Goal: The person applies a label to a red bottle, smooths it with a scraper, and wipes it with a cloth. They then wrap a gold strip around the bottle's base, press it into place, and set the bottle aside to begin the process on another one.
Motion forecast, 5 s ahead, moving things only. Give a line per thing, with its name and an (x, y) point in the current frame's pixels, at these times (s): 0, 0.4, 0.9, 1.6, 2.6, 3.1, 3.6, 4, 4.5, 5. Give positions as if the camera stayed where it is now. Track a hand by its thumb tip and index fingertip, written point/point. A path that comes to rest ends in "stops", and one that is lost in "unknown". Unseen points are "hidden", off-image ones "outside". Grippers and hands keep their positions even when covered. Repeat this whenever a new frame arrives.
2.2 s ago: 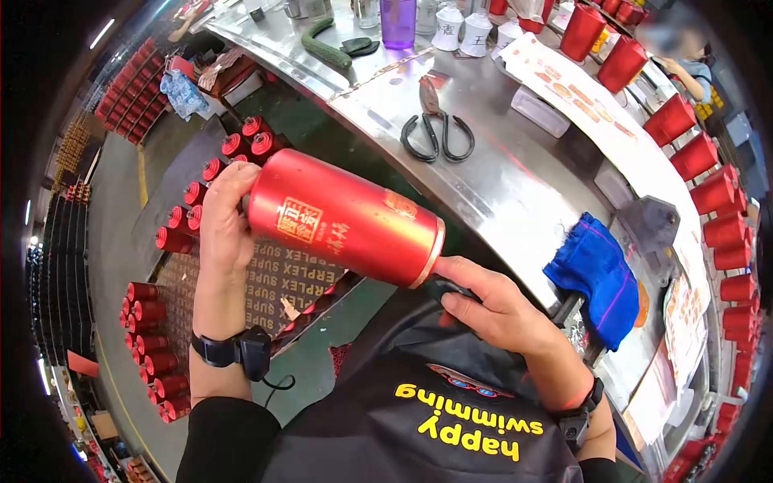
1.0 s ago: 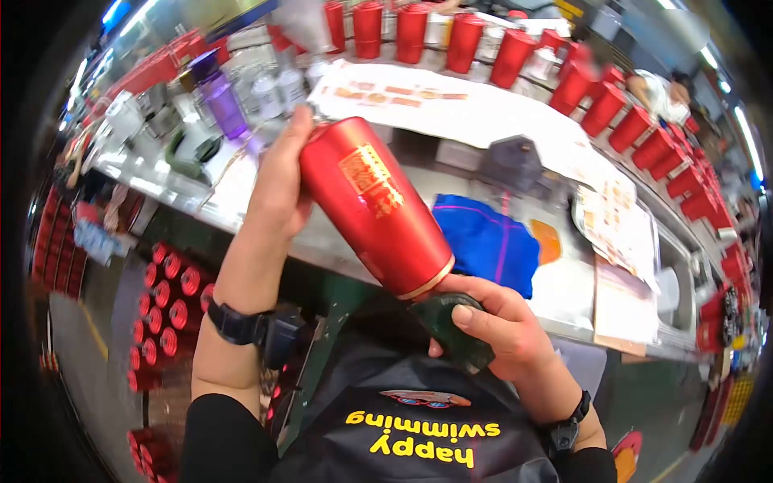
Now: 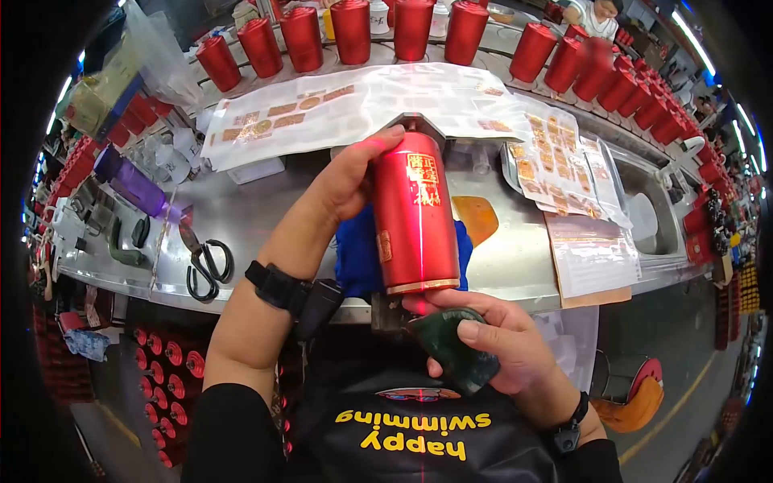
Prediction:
dark green scraper: (457, 348) (459, 352) (452, 338) (429, 304) (466, 276) (464, 275) (464, 276) (463, 278) (461, 279) (471, 281)
thin gold strip: (423, 286) (429, 293) (422, 281) (411, 277) stops
left hand: (398, 127)/(418, 135) (414, 132)/(428, 140) (409, 132)/(416, 138) (414, 289)/(386, 208) (402, 284)/(375, 207) (407, 284)/(376, 205) (403, 283)/(375, 206) (403, 278)/(376, 206) (408, 277)/(375, 206) (404, 287)/(372, 210)
right hand: (464, 324)/(432, 298) (465, 334)/(436, 305) (453, 321)/(429, 295) (450, 322)/(440, 307) (459, 274)/(459, 262) stops

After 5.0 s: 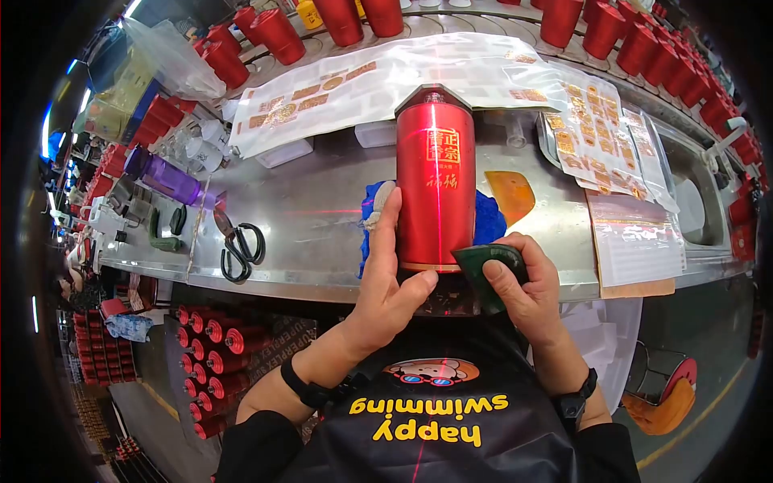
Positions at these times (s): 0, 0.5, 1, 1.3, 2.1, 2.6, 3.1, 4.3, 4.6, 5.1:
dark green scraper: (500, 272) (511, 274) (511, 267) (511, 265) (505, 269) (507, 270) (499, 273) (520, 263) (531, 295) (499, 301)
thin gold strip: (432, 267) (435, 267) (435, 266) (436, 268) (432, 267) (434, 267) (435, 267) (435, 267) (460, 253) (481, 263)
left hand: (428, 276)/(396, 193) (434, 270)/(394, 195) (426, 270)/(390, 196) (432, 270)/(389, 192) (436, 271)/(392, 183) (436, 272)/(393, 188) (417, 266)/(399, 178) (350, 278)/(337, 245) (457, 268)/(415, 180) (396, 225)/(387, 159)

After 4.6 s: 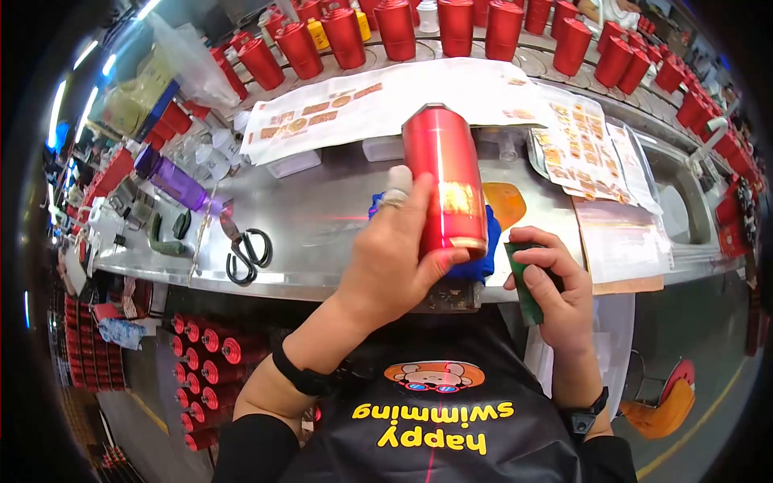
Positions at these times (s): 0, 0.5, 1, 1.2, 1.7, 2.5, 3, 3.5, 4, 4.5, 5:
red bottle with gold labels: (446, 182) (443, 172) (446, 190) (442, 191) (448, 192) (445, 192) (445, 190) (440, 185) (436, 186) (428, 180) (428, 180)
dark green scraper: (527, 278) (499, 280) (648, 355) (561, 270) (617, 277) hidden hidden hidden (540, 221) (506, 231) (503, 239)
thin gold strip: (461, 243) (481, 251) (496, 263) (487, 261) (585, 265) (672, 256) hidden hidden hidden hidden hidden
thin gold strip: hidden hidden hidden hidden hidden hidden (612, 222) (595, 221) (490, 244) (456, 256) (441, 255)
left hand: (460, 255)/(424, 177) (413, 204)/(400, 159) (453, 267)/(420, 198) (448, 265)/(415, 197) (446, 259)/(424, 194) (444, 259)/(407, 194) (445, 262)/(406, 192) (442, 262)/(405, 189) (445, 263)/(399, 190) (454, 269)/(457, 219) (413, 240)/(405, 242)
right hand: (522, 271)/(511, 258) (495, 280)/(487, 281) (657, 325)/(650, 330) (534, 286)/(539, 257) (600, 292)/(601, 290) (675, 282)/(677, 270) (622, 228)/(620, 211) (608, 227)/(612, 224) (520, 264)/(520, 254) (474, 277)/(474, 263) (474, 261)/(479, 258)

